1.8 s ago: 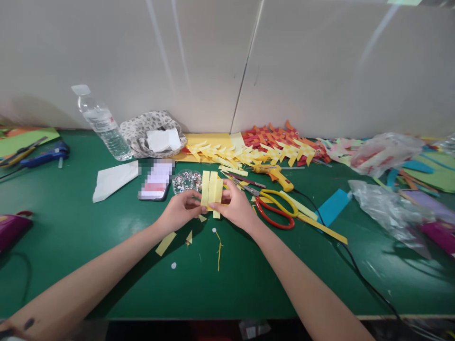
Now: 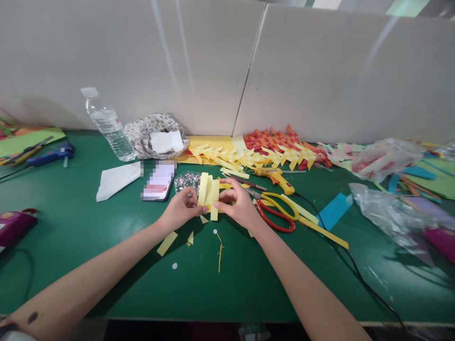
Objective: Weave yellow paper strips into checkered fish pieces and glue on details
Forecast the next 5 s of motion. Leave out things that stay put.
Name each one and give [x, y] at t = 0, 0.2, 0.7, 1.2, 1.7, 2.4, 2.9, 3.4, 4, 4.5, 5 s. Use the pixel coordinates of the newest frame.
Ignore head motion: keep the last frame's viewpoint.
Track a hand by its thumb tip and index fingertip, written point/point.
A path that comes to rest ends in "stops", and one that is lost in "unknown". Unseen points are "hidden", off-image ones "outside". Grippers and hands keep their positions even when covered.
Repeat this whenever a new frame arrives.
woven bunch of yellow paper strips: [209, 193] [211, 192] [210, 191] [210, 190] [207, 191] [210, 190] [209, 189] [208, 189] [209, 186] [206, 192] [217, 212]
left hand: [209, 208]/[194, 201] [209, 209]/[195, 201] [210, 210]/[194, 201] [210, 211]/[195, 201] [209, 208]/[192, 198] [210, 210]/[193, 199] [210, 208]/[192, 198] [210, 205]/[192, 197] [203, 193]/[190, 192] [204, 201]/[194, 198] [210, 217]/[205, 211]
right hand: [214, 203]/[218, 184] [216, 199]/[221, 184] [214, 204]/[218, 185] [213, 201]/[217, 185] [210, 200]/[215, 185] [211, 200]/[217, 185] [211, 199]/[217, 184] [208, 200]/[216, 186] [209, 199]/[217, 184] [211, 202]/[218, 184] [223, 219]/[223, 203]

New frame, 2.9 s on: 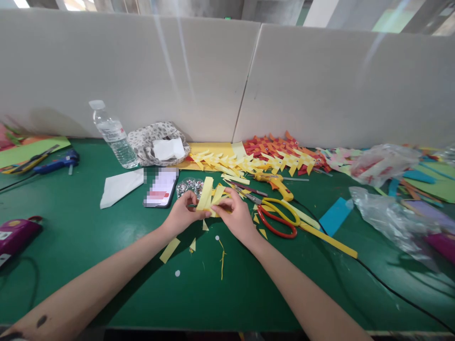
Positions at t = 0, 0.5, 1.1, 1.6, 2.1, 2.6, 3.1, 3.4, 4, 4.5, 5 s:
woven bunch of yellow paper strips: [210, 196] [209, 196] [211, 193] [208, 199] [219, 218] [219, 218] [219, 217] [219, 219] [221, 223] stops
folded golden-yellow paper strip: hidden hidden hidden hidden [222, 192] [222, 192] [222, 192] [222, 192] [222, 192] [221, 177] [200, 214]
left hand: [212, 214]/[194, 205] [211, 212]/[193, 203] [205, 200]/[191, 198] [205, 208]/[195, 205] [212, 223]/[207, 218] [216, 235]/[217, 226] [216, 236]/[216, 228] [216, 237]/[219, 225] [214, 232]/[220, 228] [200, 210]/[202, 195] [198, 211]/[205, 210]
right hand: [212, 206]/[218, 191] [209, 207]/[217, 192] [210, 206]/[218, 190] [212, 208]/[219, 191] [224, 226]/[224, 209] [228, 226]/[231, 207] [227, 238]/[218, 223] [233, 242]/[223, 231] [240, 219]/[231, 214] [242, 217]/[229, 198] [234, 223]/[219, 217]

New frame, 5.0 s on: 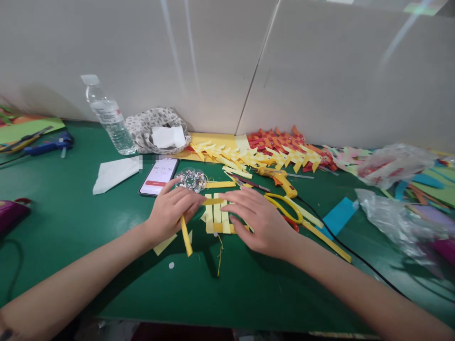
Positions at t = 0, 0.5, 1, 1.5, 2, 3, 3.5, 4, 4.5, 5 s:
folded golden-yellow paper strip: [199, 205] [196, 218] [203, 214] [203, 194] [206, 197] [178, 162] [216, 220] [223, 220] [228, 218] [228, 220]
left hand: [197, 202]/[205, 201] [196, 201]/[205, 200] [201, 214]/[207, 195] [199, 210]/[208, 188] [203, 213]/[200, 218] [167, 167]/[170, 172] [213, 213]/[210, 216] [214, 213]/[211, 215] [211, 208]/[209, 213] [201, 215]/[199, 216]
right hand: [235, 216]/[220, 209] [222, 223]/[213, 207] [224, 233]/[212, 217] [232, 239]/[219, 238] [226, 258]/[215, 245] [222, 260]/[220, 253] [221, 260]/[222, 256] [241, 217]/[234, 211] [243, 217]/[242, 218] [248, 219]/[243, 218]

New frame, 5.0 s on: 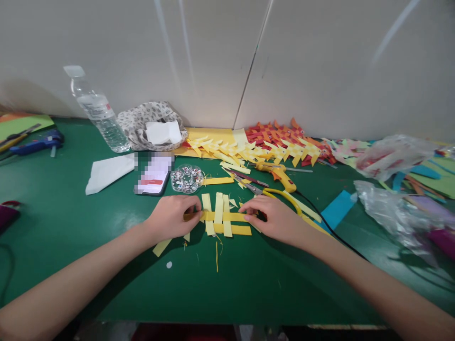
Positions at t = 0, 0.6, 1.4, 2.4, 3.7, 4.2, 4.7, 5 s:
woven bunch of yellow paper strips: [218, 216] [218, 217] [217, 213] [217, 205] [219, 213] stops
folded golden-yellow paper strip: [226, 217] [226, 218] [227, 220] [223, 214] [212, 197] hidden hidden hidden
left hand: [199, 212]/[197, 214] [210, 231]/[208, 203] [209, 229]/[214, 214] [206, 217]/[215, 216] [208, 220]/[217, 217] [214, 238]/[213, 223] [205, 226]/[213, 222] [199, 220]/[210, 220]
right hand: [247, 215]/[242, 215] [233, 228]/[230, 208] [228, 234]/[224, 220] [229, 219]/[220, 212] [226, 209]/[227, 210] [227, 222]/[223, 218] [233, 224]/[220, 219] [230, 222]/[224, 221]

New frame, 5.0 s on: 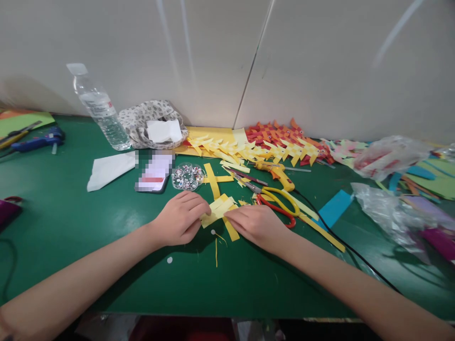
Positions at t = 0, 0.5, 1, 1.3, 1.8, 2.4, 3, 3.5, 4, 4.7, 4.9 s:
folded golden-yellow paper strip: hidden hidden hidden hidden hidden [242, 217] [227, 217] [230, 204] [238, 215] hidden hidden
left hand: [199, 217]/[210, 216] [199, 215]/[208, 215] [198, 217]/[213, 221] [203, 223]/[226, 223] [205, 226]/[223, 228] [205, 226]/[221, 226] [203, 225]/[217, 225] [201, 219]/[214, 220] [210, 217]/[218, 201] [209, 219]/[218, 204] [209, 218]/[216, 206]
right hand: [230, 219]/[224, 218] [232, 211]/[222, 200] [230, 211]/[224, 201] [229, 213]/[225, 206] [232, 211]/[228, 205] [231, 215]/[230, 202] [225, 215]/[228, 209] [233, 206]/[229, 191] [232, 214]/[223, 204] [225, 223]/[215, 207] [225, 224]/[215, 207]

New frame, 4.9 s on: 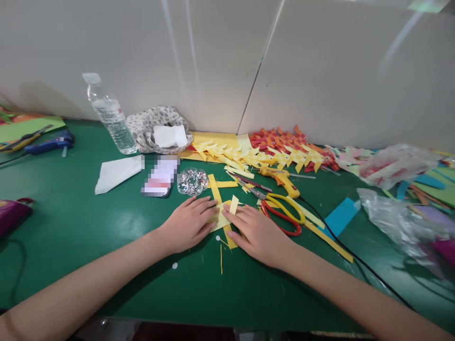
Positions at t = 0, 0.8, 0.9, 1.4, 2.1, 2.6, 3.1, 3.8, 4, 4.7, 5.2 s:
left hand: [214, 224]/[221, 212] [213, 223]/[220, 211] [212, 223]/[222, 210] [211, 224]/[226, 217] [210, 215]/[209, 210] [199, 194]/[200, 197] [210, 218]/[213, 211] unknown
right hand: [230, 231]/[220, 214] [239, 216]/[239, 217] [239, 216]/[239, 216] [240, 216]/[244, 202] [238, 218]/[228, 207] [237, 220]/[229, 212] [239, 220]/[230, 214] [240, 220]/[229, 217] [241, 220]/[230, 217] [241, 225]/[230, 216] [241, 225]/[229, 216]

